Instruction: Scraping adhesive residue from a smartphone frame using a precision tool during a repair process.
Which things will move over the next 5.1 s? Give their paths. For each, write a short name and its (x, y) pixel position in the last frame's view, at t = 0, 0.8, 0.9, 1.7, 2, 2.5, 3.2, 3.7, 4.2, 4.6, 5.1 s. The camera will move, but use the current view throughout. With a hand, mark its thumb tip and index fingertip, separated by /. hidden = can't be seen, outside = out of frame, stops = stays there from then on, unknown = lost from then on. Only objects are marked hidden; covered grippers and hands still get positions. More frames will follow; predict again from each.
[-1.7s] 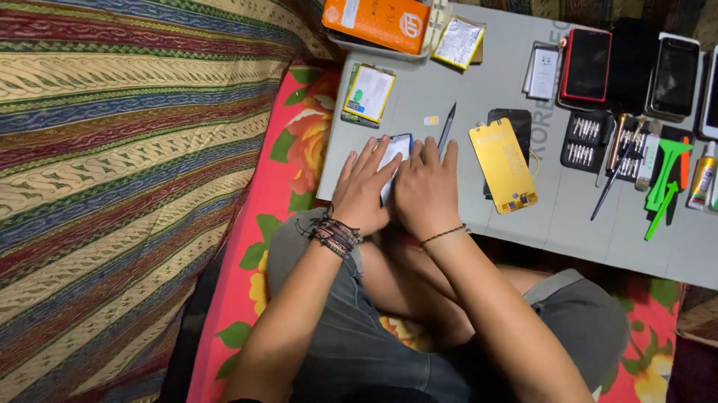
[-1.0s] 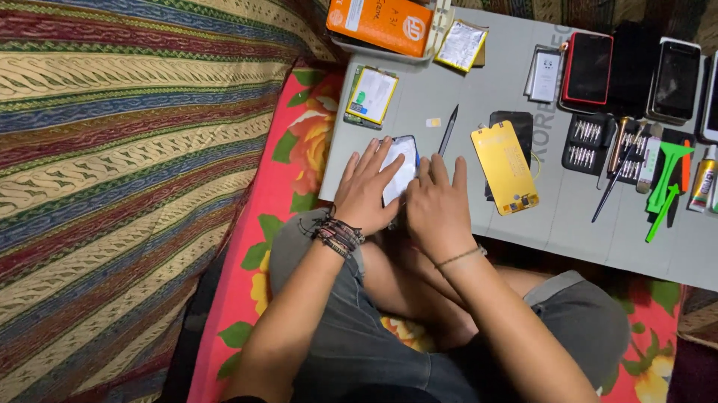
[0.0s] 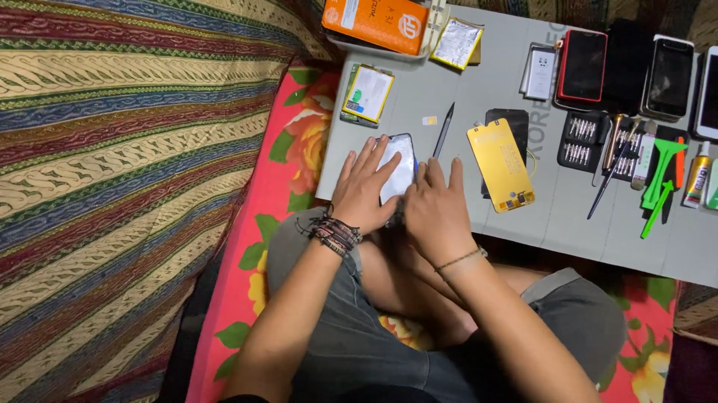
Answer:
blue pry tool: (415, 169) (415, 162) (416, 167) (415, 159) (412, 157) (413, 159) (413, 160) (416, 171) (425, 196) (416, 167) (415, 170)
right hand: (416, 193)/(416, 182) (415, 187)/(415, 174) (418, 195)/(417, 182) (418, 187)/(417, 174) (408, 186)/(414, 177) (406, 187)/(413, 181) (408, 188)/(413, 181) (409, 196)/(411, 197) (418, 195)/(405, 188) (413, 190)/(407, 180) (410, 191)/(409, 187)

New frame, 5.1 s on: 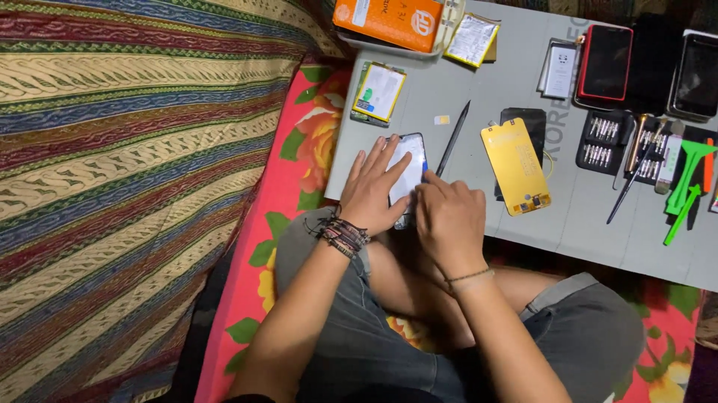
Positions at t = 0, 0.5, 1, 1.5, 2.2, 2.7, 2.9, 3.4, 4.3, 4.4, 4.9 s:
blue pry tool: (425, 172) (427, 178) (424, 177) (424, 173) (421, 157) (420, 148) (423, 166) (422, 160) (422, 159) (427, 184) (427, 184)
right hand: (420, 194)/(418, 190) (418, 200)/(419, 196) (415, 201)/(414, 192) (415, 198)/(417, 189) (413, 179)/(416, 172) (412, 170)/(413, 162) (418, 189)/(417, 182) (416, 180)/(417, 173) (418, 183)/(416, 177) (425, 209)/(422, 200) (422, 206)/(423, 198)

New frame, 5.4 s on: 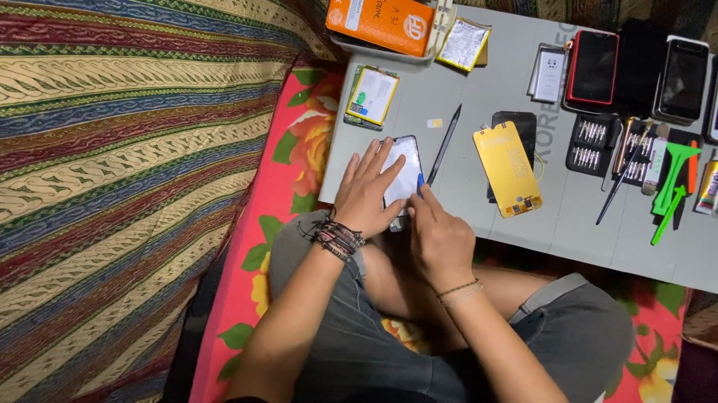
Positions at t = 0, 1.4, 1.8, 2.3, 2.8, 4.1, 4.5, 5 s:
blue pry tool: (421, 184) (416, 164) (419, 161) (419, 168) (423, 210) (425, 196) (417, 168) (415, 160)
left hand: (402, 200)/(403, 155) (401, 199)/(400, 155) (398, 191)/(389, 154) stops
right hand: (412, 209)/(416, 195) (411, 192)/(411, 179) (411, 184)/(414, 173) (411, 193)/(418, 198) (419, 240)/(418, 235) (424, 229)/(422, 221) (415, 199)/(415, 195) (409, 188)/(410, 185)

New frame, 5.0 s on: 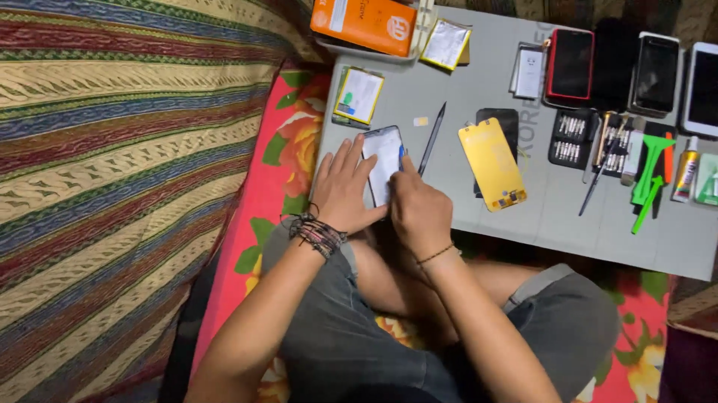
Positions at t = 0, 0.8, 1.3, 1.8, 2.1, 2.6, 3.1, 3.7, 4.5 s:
right hand: (396, 186)/(398, 183) (401, 192)/(400, 186) (399, 187)/(399, 183) (399, 195)/(401, 192) (402, 196)/(404, 190) (395, 198)/(400, 191) (401, 199)/(404, 198) (395, 193)/(402, 193) (391, 195)/(398, 193)

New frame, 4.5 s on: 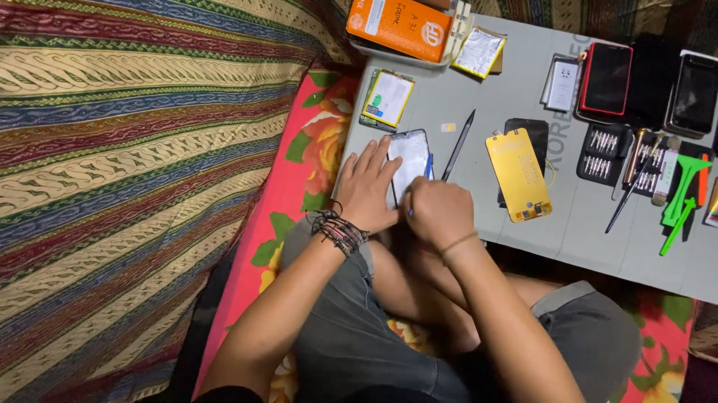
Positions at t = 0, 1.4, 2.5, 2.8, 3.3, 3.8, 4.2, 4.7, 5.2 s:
blue pry tool: (427, 171) (424, 150) (448, 243) (444, 255) (439, 245) (438, 239) (437, 234) (440, 238) (436, 230)
left hand: (399, 204)/(398, 159) (396, 210)/(399, 159) (420, 214)/(401, 158) (419, 229)/(405, 154) stops
right hand: (414, 197)/(421, 197) (414, 176)/(421, 180) (439, 240)/(439, 212) (434, 250)/(436, 222) (437, 233)/(430, 218) (430, 231)/(427, 234) (428, 233)/(429, 237) (431, 241)/(434, 246) (428, 230)/(431, 236)

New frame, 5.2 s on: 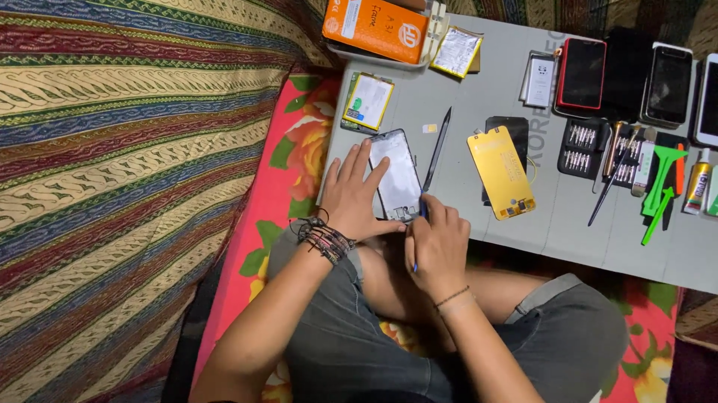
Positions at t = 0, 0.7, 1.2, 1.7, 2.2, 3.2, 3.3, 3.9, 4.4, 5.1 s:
right hand: (411, 231)/(414, 238) (413, 240)/(418, 243) (410, 234)/(416, 236) (406, 231)/(415, 232) (412, 234)/(417, 232) (406, 232)/(417, 229) (404, 230)/(414, 223) (423, 224)/(410, 217) (419, 214)/(415, 202) (412, 213)/(411, 205)

